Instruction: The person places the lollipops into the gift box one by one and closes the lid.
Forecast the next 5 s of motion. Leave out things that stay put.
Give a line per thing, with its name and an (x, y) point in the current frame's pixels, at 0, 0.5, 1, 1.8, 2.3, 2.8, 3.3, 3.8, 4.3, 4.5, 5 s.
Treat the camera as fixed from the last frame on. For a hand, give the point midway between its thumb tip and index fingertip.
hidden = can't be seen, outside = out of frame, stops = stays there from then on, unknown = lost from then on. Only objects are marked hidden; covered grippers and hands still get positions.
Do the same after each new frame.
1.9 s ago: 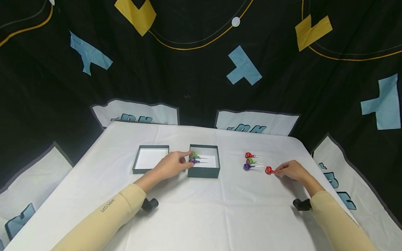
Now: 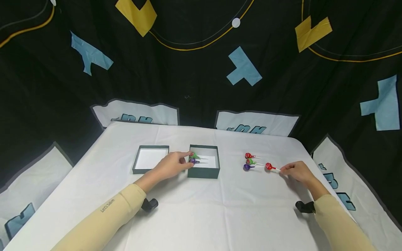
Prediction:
red lollipop: (269, 167) (264, 158) (253, 152) (237, 147) (226, 148) (215, 150) (206, 152) (198, 156) (196, 161) stops
right hand: (276, 171) (269, 161) (259, 154) (243, 147) (232, 146) (220, 147) (212, 148) (204, 150) (200, 151) (199, 153) (198, 156)

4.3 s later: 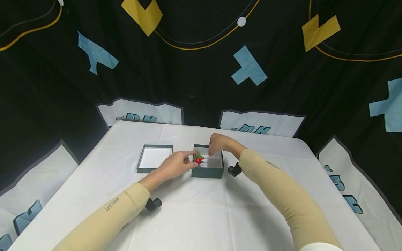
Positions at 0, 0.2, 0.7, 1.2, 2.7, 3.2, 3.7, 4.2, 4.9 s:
right hand: (204, 151) (203, 152) (202, 156) (202, 157) (206, 158) (219, 149) (232, 146) (242, 146) (250, 149)

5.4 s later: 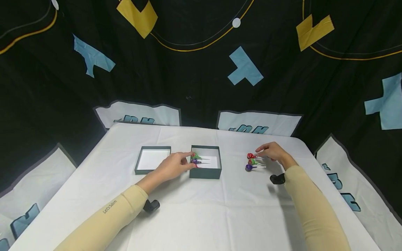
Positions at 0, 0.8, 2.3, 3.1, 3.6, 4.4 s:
red lollipop: (251, 155) (251, 155) (249, 149) (236, 144) (224, 147) (207, 154)
right hand: (251, 152) (254, 156) (254, 151) (243, 145) (230, 146) (213, 150)

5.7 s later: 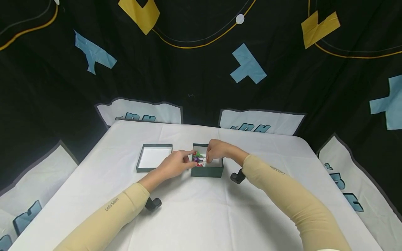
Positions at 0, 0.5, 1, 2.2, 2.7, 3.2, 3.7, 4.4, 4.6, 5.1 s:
right hand: (202, 161) (203, 163) (201, 162) (203, 164) (208, 159) (217, 152) (232, 150) (247, 151) (250, 152) (258, 155)

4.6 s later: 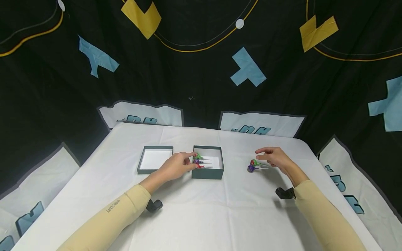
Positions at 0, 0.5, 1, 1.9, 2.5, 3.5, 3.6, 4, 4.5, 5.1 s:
green lollipop: (254, 162) (254, 162) (254, 162) (254, 162) (254, 161) (251, 154) (250, 153) (244, 150) (234, 145) (222, 145)
right hand: (251, 153) (259, 157) (261, 161) (261, 165) (262, 166) (259, 158) (258, 157) (252, 152) (243, 148) (231, 146)

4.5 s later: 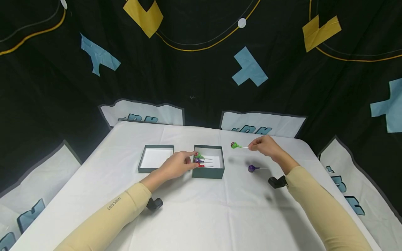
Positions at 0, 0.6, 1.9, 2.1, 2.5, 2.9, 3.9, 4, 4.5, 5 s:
green lollipop: (235, 145) (223, 145) (205, 155) (204, 157) stops
right hand: (244, 147) (232, 145) (213, 149) (213, 150) (213, 151) (212, 150) (211, 154) (211, 154) (217, 152) (228, 152)

